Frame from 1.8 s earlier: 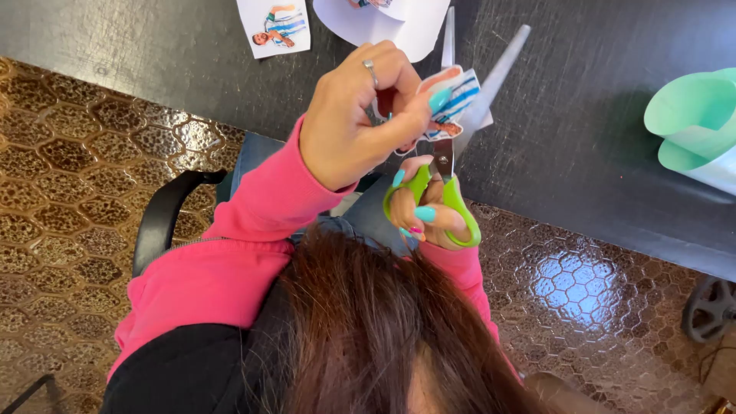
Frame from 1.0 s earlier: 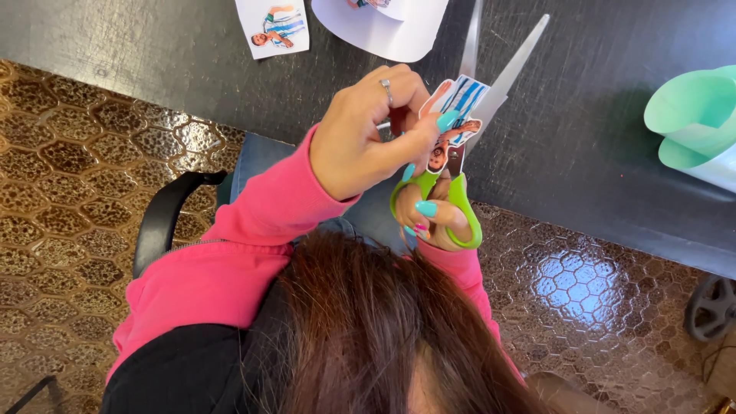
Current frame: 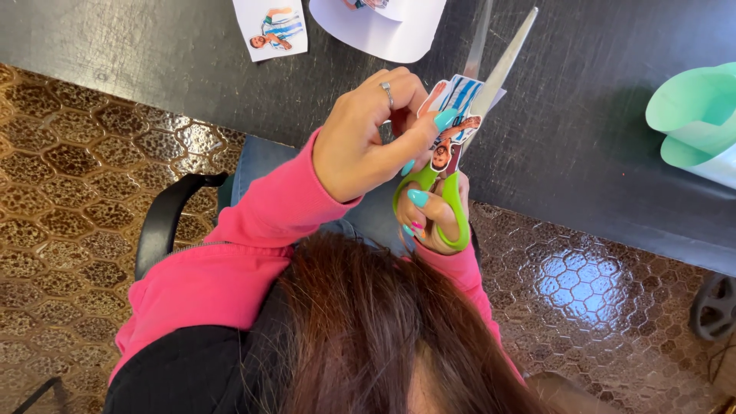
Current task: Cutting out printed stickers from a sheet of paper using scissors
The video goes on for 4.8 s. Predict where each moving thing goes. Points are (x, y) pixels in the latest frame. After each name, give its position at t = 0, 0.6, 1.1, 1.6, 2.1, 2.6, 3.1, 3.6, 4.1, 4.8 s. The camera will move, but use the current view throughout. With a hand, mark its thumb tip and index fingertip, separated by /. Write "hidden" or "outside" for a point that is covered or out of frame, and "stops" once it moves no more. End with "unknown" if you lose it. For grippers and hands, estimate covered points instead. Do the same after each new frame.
green-handled scissors: (452, 158) (448, 161) (445, 162) (445, 166) (447, 162) (446, 152) (447, 149) (448, 151) (444, 143) (442, 168)
cut-out footballer sticker: (454, 121) (448, 129) (445, 128) (444, 135) (449, 131) (448, 114) (456, 109) (454, 112) (431, 100) (395, 135)
left hand: (431, 120)/(406, 137) (432, 110)/(419, 119) (429, 106)/(413, 119) (433, 110)/(417, 123) (438, 102)/(431, 115) (436, 89)/(429, 105) (439, 89)/(432, 105) (437, 93)/(432, 106) (419, 77)/(405, 93) (408, 128)/(387, 140)
right hand: (414, 192)/(407, 168) (412, 197)/(400, 162) (409, 191)/(404, 164) (412, 198)/(400, 161) (412, 191)/(406, 158) (413, 184)/(407, 148) (412, 178)/(402, 144) (413, 178)/(405, 146) (408, 174)/(405, 155) (415, 189)/(413, 177)

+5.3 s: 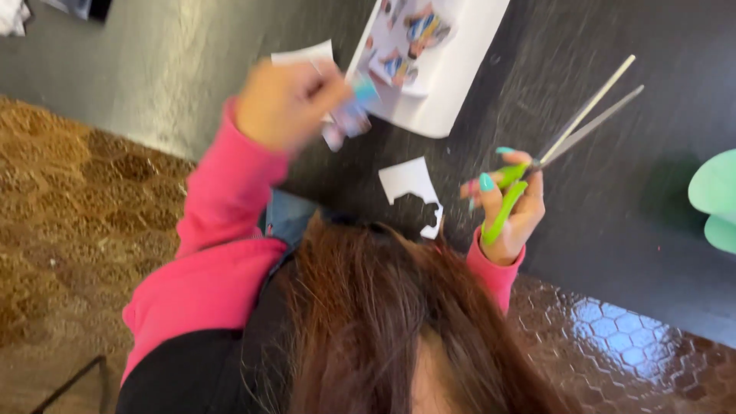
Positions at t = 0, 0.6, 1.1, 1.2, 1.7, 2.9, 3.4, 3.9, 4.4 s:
green-handled scissors: (534, 167) (471, 150) (563, 163) (492, 147) (459, 48) (495, 18) (497, 21) stops
cut-out footballer sticker: (348, 113) (285, 1) outside stops
small paper with one footballer print: (304, 55) (304, 55) (304, 55) (304, 55) outside outside outside outside outside
large curled sticker sheet: (423, 52) (450, 38) outside outside stops
white paper offcut: (409, 184) (409, 184) (512, 108) (520, 102) stops
left hand: (347, 79)/(344, 110) outside/(266, 5) (318, 69)/(247, 5) (326, 91)/(271, 15) outside outside outside outside outside
right hand: (487, 175)/(503, 157) (430, 171)/(484, 143) (516, 140)/(552, 143) (481, 137)/(473, 134) (422, 77)/(424, 57) (449, 55)/(458, 31) (452, 53)/(459, 36) stops

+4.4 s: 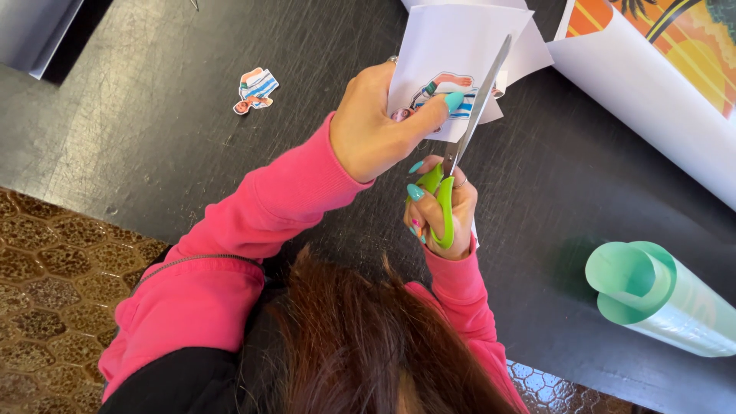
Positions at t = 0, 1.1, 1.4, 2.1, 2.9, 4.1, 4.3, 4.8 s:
green-handled scissors: (451, 164) (479, 170) (483, 168) (481, 172) (471, 173) (449, 179) stops
small paper with one footballer print: (455, 72) (484, 104) (487, 100) (494, 103) (488, 104) (475, 112) stops
left hand: (444, 100)/(463, 89) (474, 148)/(449, 151) (455, 142)/(412, 145) (447, 137)/(400, 140) (445, 118)/(429, 124) (439, 96)/(397, 117) (438, 98)/(395, 116) (438, 106)/(402, 126)
right hand: (415, 187)/(417, 173) (439, 190)/(446, 162) (441, 194)/(446, 172) (441, 203)/(448, 176) (432, 210)/(437, 178) (419, 216)/(418, 192) (419, 216)/(420, 193) (426, 227)/(419, 197)

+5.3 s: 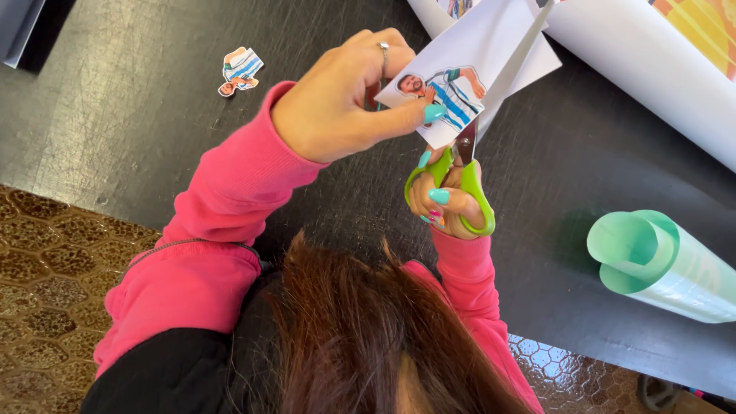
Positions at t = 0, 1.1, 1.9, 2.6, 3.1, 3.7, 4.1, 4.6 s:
green-handled scissors: (466, 144) (472, 148) (475, 149) (458, 150) (444, 158) (437, 161) (435, 161) (461, 145)
small paper with one footballer print: (469, 71) (473, 77) (478, 76) (459, 73) (442, 72) (431, 72) (431, 74) (491, 49)
left hand: (428, 111)/(395, 116) (450, 102)/(439, 137) (444, 110)/(418, 131) (429, 86)/(377, 93) (415, 66)/(389, 84) (418, 61)/(391, 93) (415, 57)/(386, 91) (433, 73)/(425, 43)
right hand: (435, 194)/(424, 158) (437, 193)/(424, 155) (437, 183)/(432, 156) (423, 186)/(421, 167) (413, 195)/(411, 175) (407, 196)/(407, 178) (405, 196)/(405, 181) (423, 179)/(424, 160)

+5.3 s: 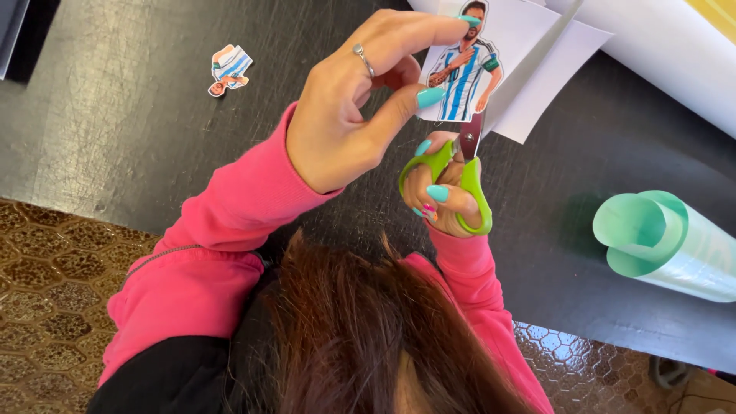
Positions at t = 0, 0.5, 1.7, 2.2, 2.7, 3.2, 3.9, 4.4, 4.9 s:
green-handled scissors: (469, 140) (477, 139) (471, 140) (462, 147) (451, 150) (448, 147) (445, 146) (447, 146) (468, 142)
small paper with one footballer print: (504, 67) (514, 65) (508, 66) (490, 65) (459, 65) (453, 73) (438, 81) (444, 85) (479, 83)
left hand: (414, 86)/(462, 37) (423, 91)/(471, 51) (415, 84)/(459, 55) (396, 61)/(425, 34) (366, 47)/(404, 17) (371, 68)/(420, 40) (362, 66)/(415, 48) (371, 73)/(426, 55) (399, 90)/(451, 62)
right hand: (434, 191)/(427, 151) (437, 185)/(435, 154) (432, 177)/(431, 155) (425, 184)/(424, 165) (417, 187)/(417, 171) (415, 190)/(407, 161) (414, 190)/(409, 165) (416, 193)/(409, 162) (429, 182)/(422, 151)

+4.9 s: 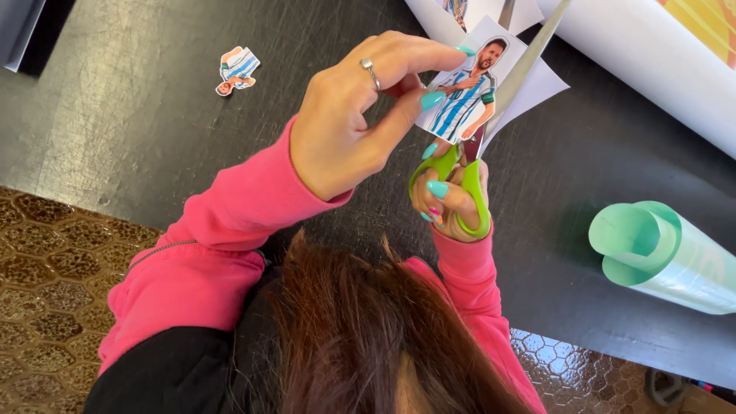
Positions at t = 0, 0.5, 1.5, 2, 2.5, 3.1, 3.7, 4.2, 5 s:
green-handled scissors: (471, 145) (463, 147) (453, 149) (453, 148) (447, 153) (442, 155) (440, 155) (442, 156) (452, 154)
small paper with one footballer print: (485, 84) (468, 85) (448, 94) (444, 92) (428, 99) (420, 112) (414, 116) (416, 113) (426, 109)
left hand: (408, 90)/(459, 63) (398, 83)/(440, 60) (380, 79)/(439, 64) (380, 82)/(434, 64) (376, 74)/(426, 61) (368, 73)/(422, 75) (374, 75)/(413, 74) (373, 68)/(415, 70) (388, 84)/(426, 74)
right hand: (433, 183)/(427, 153) (429, 185)/(423, 164) (424, 194)/(415, 165) (421, 190)/(418, 165) (416, 192)/(413, 173) (417, 204)/(408, 174) (417, 202)/(411, 176) (416, 199)/(411, 176) (423, 194)/(418, 173)

